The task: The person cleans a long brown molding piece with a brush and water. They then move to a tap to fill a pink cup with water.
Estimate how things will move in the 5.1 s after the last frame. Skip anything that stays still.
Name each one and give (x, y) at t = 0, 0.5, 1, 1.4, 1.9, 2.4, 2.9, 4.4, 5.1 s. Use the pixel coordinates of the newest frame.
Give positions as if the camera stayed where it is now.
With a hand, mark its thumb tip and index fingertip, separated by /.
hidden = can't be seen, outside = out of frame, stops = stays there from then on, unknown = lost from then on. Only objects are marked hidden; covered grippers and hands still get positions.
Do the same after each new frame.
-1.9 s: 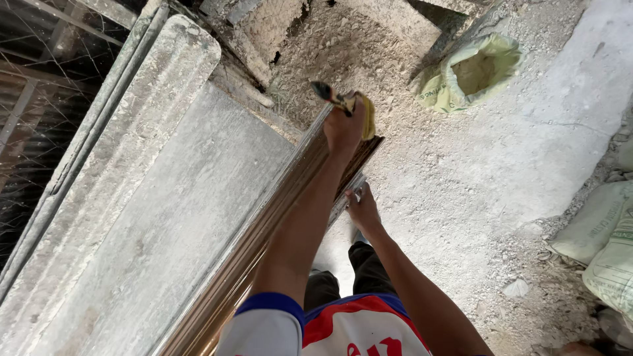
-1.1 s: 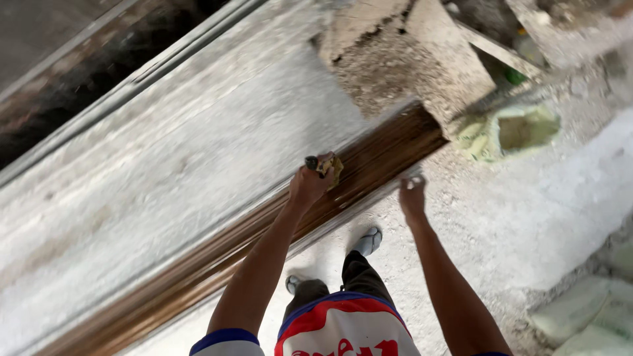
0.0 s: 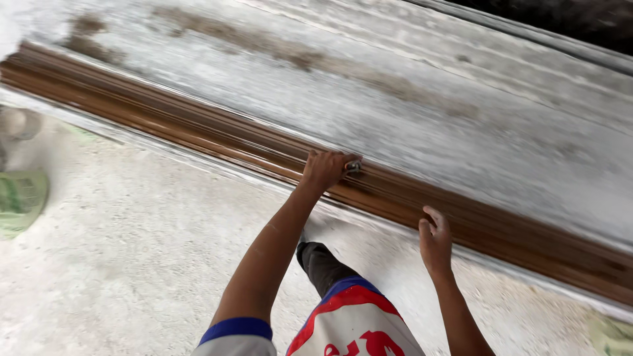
paintbrush with yellow bristles: (349, 165) (209, 120) (86, 82) outside outside (77, 75) (187, 107) (598, 252) outside
left hand: (351, 168)/(359, 154) (210, 125)/(221, 105) (84, 82)/(101, 66) outside/(22, 41) outside/(9, 34) (79, 80)/(86, 62) (184, 114)/(191, 93) (589, 250)/(611, 238) outside
right hand: (423, 219)/(427, 207) (276, 130)/(279, 122) (165, 98)/(181, 97) (99, 90)/(114, 90) (101, 101)/(119, 103) (114, 104)/(130, 106) (175, 168)/(185, 165) (585, 334)/(579, 325) outside

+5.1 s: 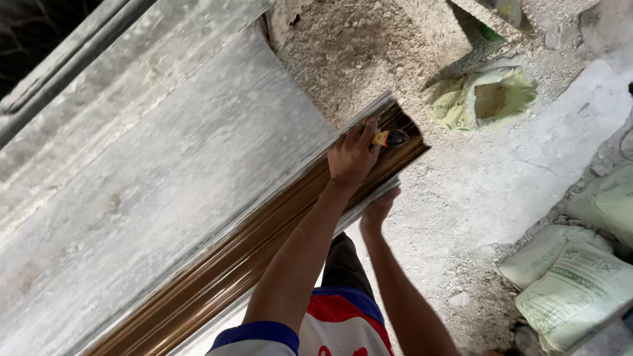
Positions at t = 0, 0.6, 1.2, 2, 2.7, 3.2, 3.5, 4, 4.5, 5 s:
paintbrush with yellow bristles: (380, 137) (426, 87) (257, 226) outside outside outside outside outside outside (151, 317)
left hand: (377, 137)/(373, 118) (442, 86)/(431, 80) (266, 224)/(253, 215) outside outside outside outside outside outside (168, 326)/(158, 333)
right hand: (397, 191)/(384, 177) (392, 189)/(369, 184) (398, 204)/(389, 201) outside outside outside outside outside outside outside

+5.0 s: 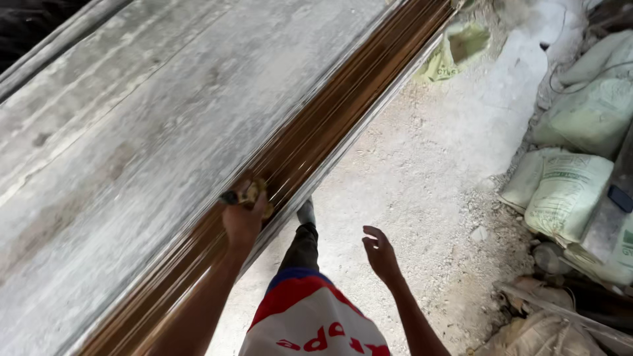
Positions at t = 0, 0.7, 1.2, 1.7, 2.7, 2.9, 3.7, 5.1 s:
paintbrush with yellow bristles: (246, 197) (386, 48) outside (424, 51) (154, 333) outside outside outside
left hand: (264, 201)/(251, 218) (403, 45)/(390, 44) outside (435, 42)/(431, 25) (159, 342)/(132, 342) outside outside outside
right hand: (367, 242)/(367, 231) (421, 110)/(414, 106) (441, 72)/(429, 76) (425, 116)/(416, 119) (247, 309)/(247, 299) outside/(193, 344) outside outside

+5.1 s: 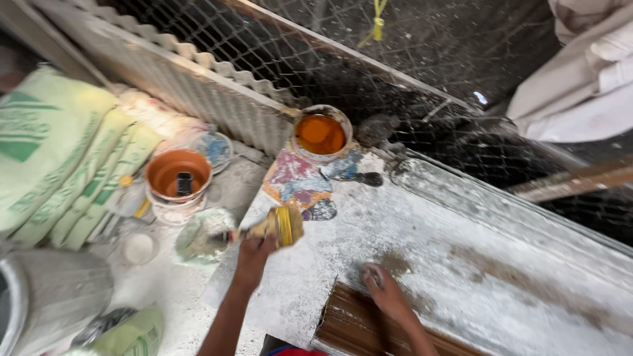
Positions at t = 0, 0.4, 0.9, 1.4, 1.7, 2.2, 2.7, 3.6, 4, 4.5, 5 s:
paintbrush with yellow bristles: (269, 228) (331, 134) (331, 128) stops
orange plastic pot: (179, 174) (179, 174) (179, 174) (179, 174) (179, 174) (179, 174) (177, 176) (230, 233) (272, 242) (270, 242) (297, 248)
black rectangular scoop: (184, 184) (184, 184) (184, 184) (184, 184) (184, 184) (184, 184) (184, 184) (267, 221) (370, 194) (360, 203) (360, 201)
purple-handled putty knife: (315, 212) (315, 212) (315, 212) (315, 212) (315, 212) (297, 186) (296, 179) stops
left hand: (274, 234)/(277, 237) (333, 136)/(325, 137) (322, 131)/(311, 125) (170, 348)/(161, 345) outside (169, 240)/(169, 241) (175, 196)/(176, 199) (187, 274)/(184, 257) (259, 290)/(255, 278) (227, 278)/(203, 271) (229, 178)/(240, 181)
right hand: (363, 275)/(362, 265) (331, 247)/(346, 230) (325, 247)/(341, 228) (322, 244)/(338, 228) (291, 239)/(295, 215) (280, 190)/(285, 175) (263, 225)/(273, 217) (231, 238)/(235, 246) (357, 234)/(370, 235) (356, 226)/(364, 214) (324, 281)/(331, 272)

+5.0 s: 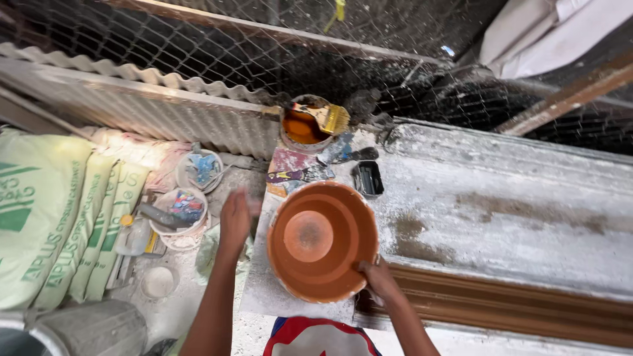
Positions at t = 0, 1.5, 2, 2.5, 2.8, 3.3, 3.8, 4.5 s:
paintbrush with yellow bristles: (321, 116) hidden (300, 282) (286, 276) (288, 283) (291, 296) (284, 274) (320, 258)
orange plastic pot: (322, 240) (282, 241) (283, 252) (288, 263) (271, 260) (274, 262) (279, 274) (293, 284)
left hand: (240, 192)/(251, 193) (303, 243)/(300, 235) (304, 275)/(303, 273) (294, 274)/(291, 270) (295, 248)/(277, 239) (309, 284)/(301, 270) (285, 268)/(285, 263) (304, 243)/(302, 235)
right hand: (356, 263)/(359, 253) (327, 272)/(327, 231) (331, 277)/(329, 238) (333, 275)/(322, 230) (321, 283)/(316, 238) (314, 277)/(320, 239) (284, 233)/(278, 216) (275, 244)/(268, 236)

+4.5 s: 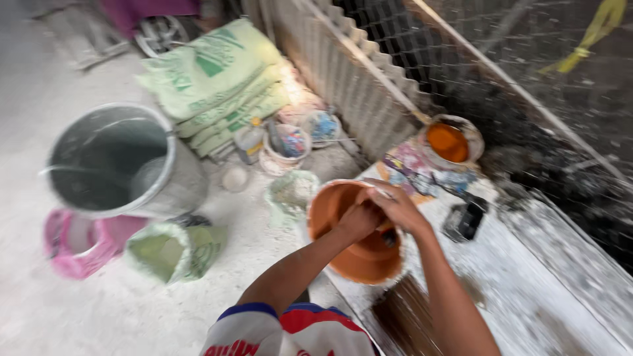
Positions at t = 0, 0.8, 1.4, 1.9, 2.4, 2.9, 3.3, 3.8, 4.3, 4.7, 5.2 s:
paintbrush with yellow bristles: (386, 235) (365, 223) (373, 236) (409, 101) (477, 134) (539, 188) hidden hidden hidden hidden hidden
orange plastic pot: (356, 230) (355, 227) (358, 222) (388, 243) outside outside outside outside outside outside hidden
left hand: (374, 221)/(377, 214) (351, 226)/(345, 222) (364, 255)/(357, 244) (398, 126)/(399, 118) (462, 139)/(463, 137) outside outside outside outside outside unknown
right hand: (371, 190)/(364, 184) (369, 187)/(365, 182) (383, 186)/(378, 179) (422, 280)/(434, 271) outside outside outside outside outside outside unknown

